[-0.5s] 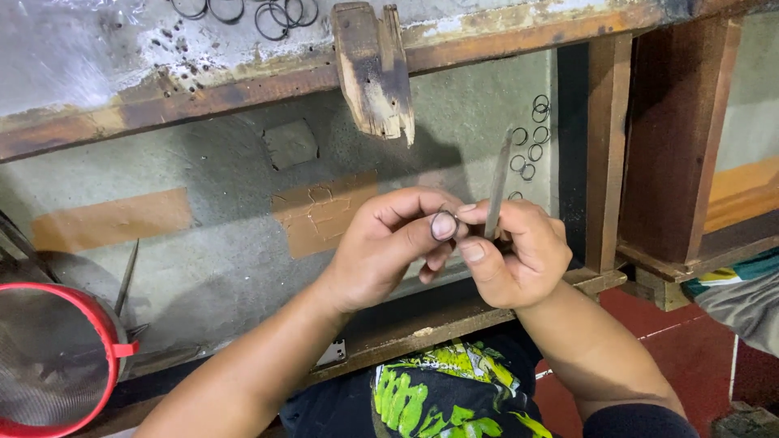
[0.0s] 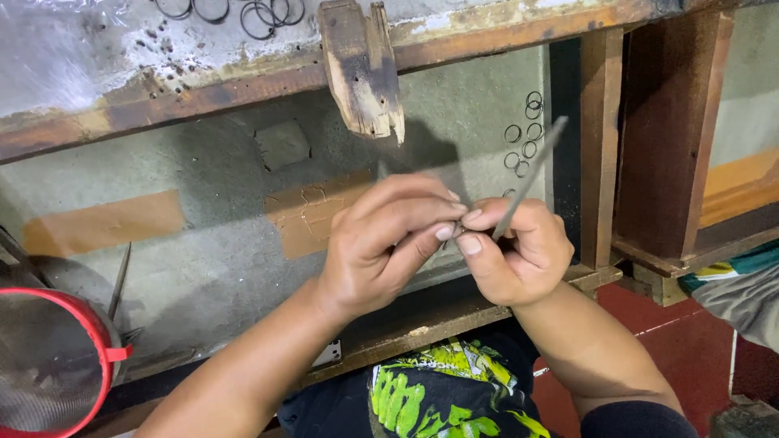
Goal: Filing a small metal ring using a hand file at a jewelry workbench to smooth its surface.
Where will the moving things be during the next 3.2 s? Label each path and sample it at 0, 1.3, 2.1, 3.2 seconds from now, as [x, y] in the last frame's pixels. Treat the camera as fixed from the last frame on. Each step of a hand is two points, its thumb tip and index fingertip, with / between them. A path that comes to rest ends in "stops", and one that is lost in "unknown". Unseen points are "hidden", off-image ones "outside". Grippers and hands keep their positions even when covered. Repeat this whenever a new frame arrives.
small dark metal ring: [456, 227] [469, 256] [463, 250] [449, 264]
steel hand file: [527, 183] [513, 206] [487, 206] [469, 240]
left hand: [450, 221]/[464, 210] [474, 285]/[473, 267] [471, 278]/[457, 257] [450, 292]/[440, 268]
right hand: [469, 230]/[472, 215] [468, 249]/[463, 238] [466, 245]/[457, 246] [464, 275]/[456, 280]

